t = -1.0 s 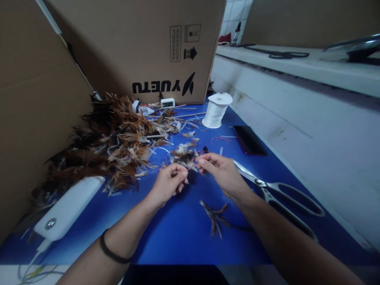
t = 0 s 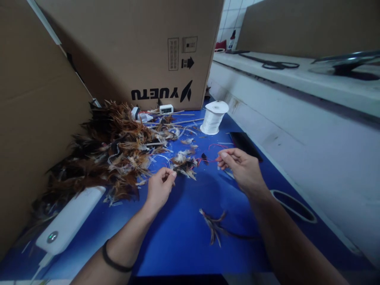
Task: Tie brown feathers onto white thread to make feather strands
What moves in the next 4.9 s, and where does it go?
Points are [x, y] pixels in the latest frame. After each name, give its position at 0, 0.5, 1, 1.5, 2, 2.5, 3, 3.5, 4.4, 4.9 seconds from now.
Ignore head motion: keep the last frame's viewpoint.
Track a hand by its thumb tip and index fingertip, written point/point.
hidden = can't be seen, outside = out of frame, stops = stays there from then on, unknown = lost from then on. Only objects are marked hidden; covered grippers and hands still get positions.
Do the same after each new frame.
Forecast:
red thread with feather remnants: hidden hidden [153, 149] [158, 145] [176, 174] [166, 168] [152, 159] stops
left hand: [175, 173]/[174, 177] [183, 181]/[186, 186] [153, 154]/[156, 153] [153, 150]/[156, 149] [173, 177]/[178, 179] [160, 172]/[166, 172] [148, 160]/[152, 165] [149, 163]/[153, 165] [148, 164]/[151, 163] [148, 164]/[151, 162]
right hand: [221, 153]/[220, 155] [223, 162]/[219, 156] [226, 157]/[221, 153] [216, 161]/[211, 158] [183, 177]/[178, 176] [172, 164]/[169, 168] [149, 140]/[151, 146] [143, 137]/[145, 138] [142, 137]/[143, 138] [139, 128]/[140, 129]

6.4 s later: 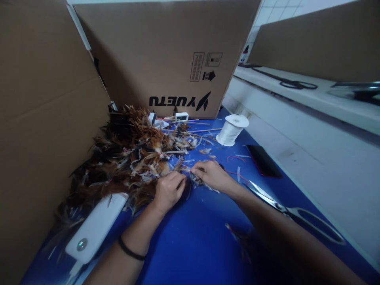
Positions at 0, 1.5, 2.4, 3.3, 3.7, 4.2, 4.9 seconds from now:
red thread with feather remnants: [187, 173] [183, 175] [179, 174] [184, 170] [188, 179] [191, 181] [193, 182]
brown and cream feather tuft: [157, 145] [157, 145] [161, 144] [193, 163] [199, 170] [202, 174] [208, 176]
left hand: [184, 180]/[187, 180] [182, 179]/[184, 180] [175, 178]/[179, 177] [182, 174]/[181, 170] [184, 181]/[184, 178] [189, 181]/[188, 182] [190, 182]/[188, 182]
right hand: [195, 170]/[194, 177] [187, 177]/[189, 184] [162, 150]/[165, 153] [186, 168]/[186, 166] [188, 176]/[189, 175] [195, 179]/[196, 179] [202, 181]/[203, 181]

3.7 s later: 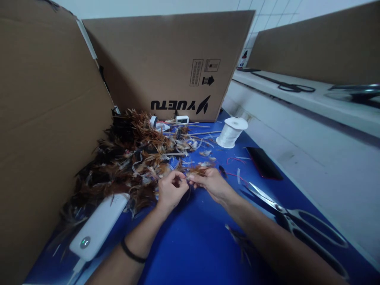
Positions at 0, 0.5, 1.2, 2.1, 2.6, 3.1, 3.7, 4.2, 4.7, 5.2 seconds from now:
red thread with feather remnants: [188, 180] [191, 182] [193, 184] [196, 187] [196, 184] [194, 182] [197, 184] stops
brown and cream feather tuft: [198, 171] [202, 175] [207, 178] [208, 181] [209, 180] [218, 172] [209, 172] [203, 172] stops
left hand: [184, 182]/[185, 180] [189, 182]/[188, 183] [190, 183]/[188, 183] [198, 189]/[195, 184] [194, 186]/[194, 192] [193, 180]/[191, 183] [196, 185]/[193, 185] [196, 185]/[194, 186] [195, 184]/[193, 184] [193, 183]/[192, 181]
right hand: [188, 177]/[189, 176] [194, 180]/[196, 180] [202, 182]/[203, 182] [202, 184]/[201, 184] [205, 181]/[206, 181] [213, 173]/[212, 175] [207, 183]/[201, 178] [210, 180]/[207, 184] [202, 188]/[198, 189] [207, 185]/[204, 190]

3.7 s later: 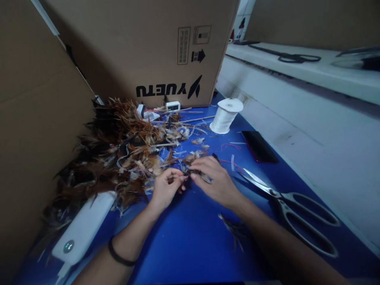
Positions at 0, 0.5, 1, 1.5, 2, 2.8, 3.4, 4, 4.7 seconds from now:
red thread with feather remnants: [186, 176] [190, 179] [186, 179] [187, 177] [189, 178] [190, 182] [201, 190] [213, 189] [213, 190]
left hand: [185, 177]/[182, 177] [185, 177]/[183, 177] [184, 176]/[183, 175] [182, 175]/[181, 173] [186, 180]/[188, 175] [188, 182]/[190, 186] [199, 192]/[203, 194] [210, 189]/[211, 189] [210, 192]/[210, 193]
right hand: [196, 174]/[190, 169] [200, 170]/[197, 175] [192, 179]/[187, 180] [196, 176]/[193, 181] [196, 177]/[192, 181] [196, 182]/[193, 183] [206, 188]/[205, 192] [218, 188]/[219, 191] [218, 189]/[219, 191]

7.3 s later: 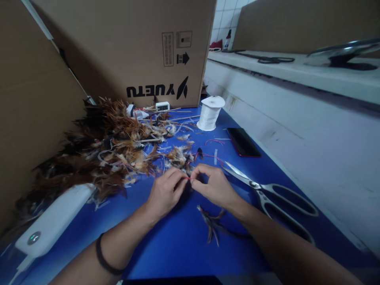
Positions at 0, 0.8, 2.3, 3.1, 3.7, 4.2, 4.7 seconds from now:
red thread with feather remnants: [189, 179] [188, 172] [187, 166] stops
grey-white fluffy feather clump: [170, 128] [170, 128] [170, 128] [170, 128] [170, 128] [167, 127] [187, 138]
left hand: [186, 182]/[189, 181] [181, 170]/[181, 175] [161, 157]/[161, 157] [145, 126]/[147, 123] [152, 138]/[151, 139] [160, 137]/[160, 137] [171, 141]/[182, 133]
right hand: [195, 180]/[193, 182] [195, 174]/[198, 174] [196, 164]/[192, 167] stops

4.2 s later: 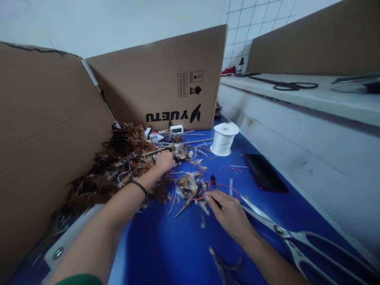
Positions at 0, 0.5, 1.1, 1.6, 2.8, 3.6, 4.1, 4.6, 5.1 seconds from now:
grey-white fluffy feather clump: [180, 154] [199, 166] [200, 161] [203, 163] stops
brown feather with white tip: hidden hidden hidden hidden hidden [174, 139] [177, 139] [188, 155] [195, 165]
left hand: [173, 160]/[174, 160] [183, 166]/[195, 159] [191, 163]/[193, 155] [187, 174]/[186, 174] [162, 161]/[169, 160] [161, 154]/[162, 154] [176, 148]/[175, 144] [178, 150]/[181, 150] [176, 143]/[181, 140]
right hand: [209, 197]/[203, 198] [210, 196]/[203, 198] [209, 196]/[203, 198] [211, 195]/[206, 183] [207, 199]/[203, 197] stops

